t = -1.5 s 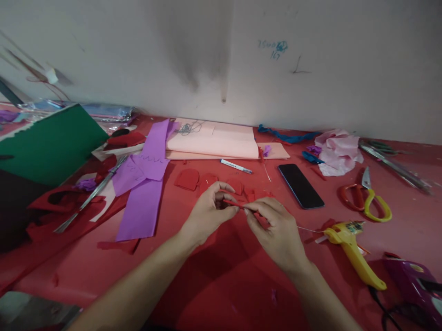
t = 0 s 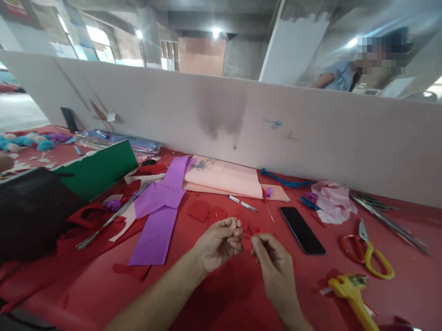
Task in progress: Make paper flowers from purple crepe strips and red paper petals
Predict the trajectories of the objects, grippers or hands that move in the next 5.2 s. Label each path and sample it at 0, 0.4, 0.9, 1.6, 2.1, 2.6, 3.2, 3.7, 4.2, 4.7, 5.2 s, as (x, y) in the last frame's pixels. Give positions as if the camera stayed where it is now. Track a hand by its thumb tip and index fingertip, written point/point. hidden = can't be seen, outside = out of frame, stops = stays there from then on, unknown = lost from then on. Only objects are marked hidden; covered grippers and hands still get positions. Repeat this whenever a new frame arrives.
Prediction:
thin wire stem: (239, 234) (242, 252) (248, 256) (251, 252) (251, 252) (252, 254) (248, 258) (249, 260) (245, 273) (245, 279) (244, 272)
small red paper strip: (250, 233) (252, 224) (259, 229) (259, 230) (259, 230) (259, 230) (256, 227) (257, 228) (257, 229) stops
left hand: (241, 226)/(238, 225) (251, 235)/(247, 236) (260, 246)/(254, 247) (261, 246)/(252, 251) (261, 247)/(254, 247) (260, 249)/(251, 250) (256, 244)/(250, 244) (257, 245)/(252, 246) (259, 247)/(253, 250) stops
right hand: (250, 239)/(247, 245) (253, 231)/(248, 223) (254, 235)/(254, 245) (255, 236)/(253, 245) (255, 236)/(256, 244) (254, 238)/(257, 247) (257, 235)/(254, 239) (256, 236)/(254, 242) (254, 237)/(254, 244) (255, 237)/(255, 247) (254, 237)/(256, 249)

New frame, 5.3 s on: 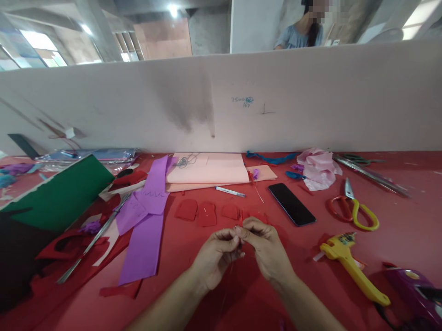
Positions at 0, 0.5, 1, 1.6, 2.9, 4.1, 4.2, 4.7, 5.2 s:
thin wire stem: (231, 267) (226, 262) (218, 268) (225, 269) (220, 278) (216, 275) (216, 274) (215, 256) (211, 248)
red paper petal: hidden hidden hidden hidden hidden (245, 218) (245, 214) (268, 193) (226, 218)
left hand: (243, 238)/(240, 239) (237, 230)/(233, 235) (225, 225)/(225, 226) (234, 238)/(233, 235) (228, 225)/(225, 231) (224, 223)/(224, 228) (223, 222)/(224, 227) (221, 222)/(220, 221) (224, 217)/(218, 223)
right hand: (236, 227)/(241, 240) (283, 217)/(284, 224) (281, 202)/(280, 195) (270, 217)/(257, 204) (261, 225)/(260, 222) (250, 222)/(250, 225) (253, 218)/(252, 220) (275, 202)/(275, 198) (240, 230)/(227, 221)

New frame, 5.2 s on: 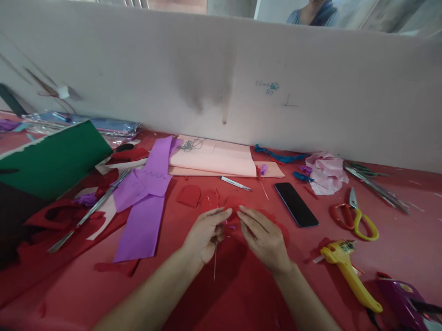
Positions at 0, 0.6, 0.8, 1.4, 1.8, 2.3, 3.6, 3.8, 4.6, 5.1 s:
thin wire stem: (216, 239) (220, 251) (220, 249) (221, 255) (222, 254) (226, 263) (208, 236) (213, 244) (223, 254) (215, 236)
red paper petal: (234, 211) (240, 216) (239, 215) (239, 212) (237, 216) (235, 216) (219, 201) (222, 204) (236, 208) (242, 202)
red paper petal: (233, 201) (233, 201) (233, 201) (233, 201) (233, 201) (233, 201) (236, 200) (251, 195) (242, 210) (244, 205)
left hand: (233, 209)/(225, 214) (239, 215)/(228, 220) (238, 214)/(226, 219) (240, 216)/(234, 217) (242, 232)/(236, 211) (241, 225)/(235, 219) (219, 200)/(206, 204) (223, 203)/(212, 206) (236, 215)/(230, 212) (221, 212)/(219, 201)
right hand: (246, 224)/(235, 214) (244, 215)/(243, 212) (244, 218)/(245, 209) (246, 219)/(244, 208) (243, 218)/(244, 217) (240, 219)/(242, 217) (235, 204)/(239, 201) (244, 200)/(250, 191) (238, 213)/(240, 199) (240, 206)/(242, 208)

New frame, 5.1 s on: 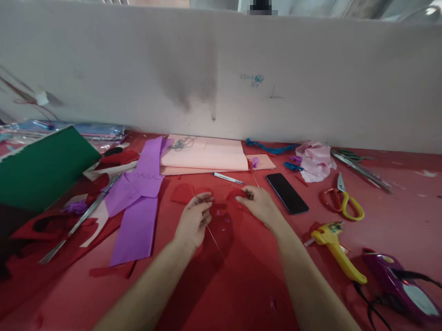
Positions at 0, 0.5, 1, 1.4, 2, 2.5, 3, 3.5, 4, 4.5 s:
thin wire stem: (210, 231) (219, 253) (222, 259) (221, 248) (224, 248) (223, 243) (224, 241) (225, 244) (222, 249) (222, 248)
red paper petal: hidden (263, 206) (265, 200) (240, 213) (245, 229) (244, 226) (246, 224) (247, 225) (241, 217) (250, 202)
red paper petal: hidden hidden hidden hidden (266, 222) (249, 225) (250, 223) (251, 224) (244, 218) (253, 203)
left hand: (214, 207)/(212, 197) (225, 212)/(232, 213) (237, 219)/(241, 222) (239, 213)/(228, 218) (246, 227)/(234, 231) (243, 226)/(236, 228) (243, 228)/(235, 230) (245, 220)/(236, 232) (243, 222)/(234, 224) (234, 221)/(232, 216)
right hand: (233, 199)/(235, 201) (263, 208)/(266, 203) (264, 205)/(263, 198) (252, 212)/(249, 202) (274, 214)/(277, 216) (248, 225)/(240, 204) (252, 222)/(238, 203) (249, 229)/(235, 201) (244, 221)/(244, 204) (255, 200)/(255, 203)

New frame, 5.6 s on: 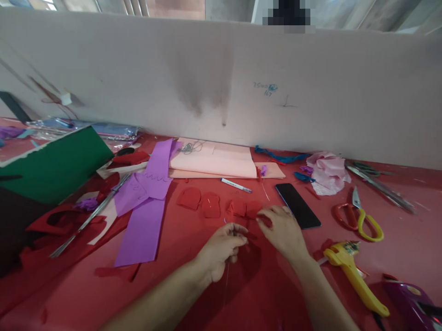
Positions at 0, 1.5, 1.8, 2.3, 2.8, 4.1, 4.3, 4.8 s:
thin wire stem: (228, 262) (243, 250) (245, 251) (244, 266) (251, 266) (249, 261) (231, 262) (229, 245)
yellow hot glue gun: (350, 270) (350, 270) (350, 270) (350, 270) (350, 270) (350, 270) (350, 270) (344, 260)
small red paper strip: hidden (255, 219) (253, 221) (257, 221) (249, 221) (244, 219) (237, 211) (251, 230)
left hand: (247, 242)/(246, 232) (257, 231)/(249, 240) (257, 231)/(251, 242) (259, 240)/(257, 247) (250, 229)/(245, 224) (244, 221)/(244, 222) (238, 219)/(237, 218) (251, 232)/(252, 234)
right hand: (262, 217)/(259, 215) (248, 225)/(254, 238) (249, 226)/(250, 236) (255, 232)/(256, 239) (249, 233)/(254, 241) (244, 225)/(243, 235) (278, 232)/(275, 234) (346, 271)/(352, 263)

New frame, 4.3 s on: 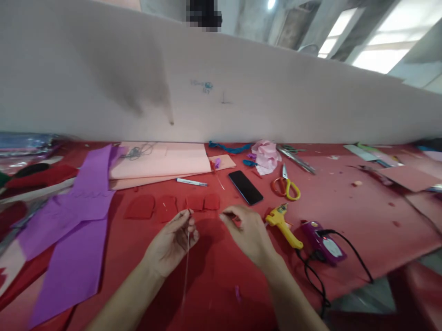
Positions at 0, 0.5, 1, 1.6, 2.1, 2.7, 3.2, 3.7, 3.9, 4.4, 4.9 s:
thin wire stem: (187, 257) (184, 242) (184, 243) (187, 240) (186, 240) (186, 240) (184, 240) (177, 263) (170, 251) (146, 239) (175, 246)
yellow hot glue gun: (282, 224) (278, 221) (259, 237) (237, 241) (236, 240) (236, 240) (244, 234) (270, 225) (266, 228) (271, 234) (271, 234)
small red paper strip: (189, 208) (203, 221) (203, 225) (204, 225) (204, 222) (204, 222) (200, 217) (172, 202) (160, 201) (130, 188) (175, 205)
left hand: (191, 215)/(190, 214) (203, 223)/(205, 225) (203, 225)/(198, 228) (203, 227)/(200, 229) (202, 227)/(199, 229) (203, 226)/(200, 229) (198, 224)/(195, 228) (178, 209)/(179, 214) (168, 208)/(170, 213) (146, 202)/(145, 206) (180, 213)/(181, 215)
right hand: (225, 215)/(224, 218) (280, 228)/(283, 221) (248, 243)/(245, 242) (222, 244)/(230, 253) (222, 242)/(231, 254) (222, 243)/(230, 254) (237, 238)/(243, 243) (272, 232)/(274, 232) (260, 225)/(261, 218) (201, 203)/(202, 204) (202, 203)/(200, 204)

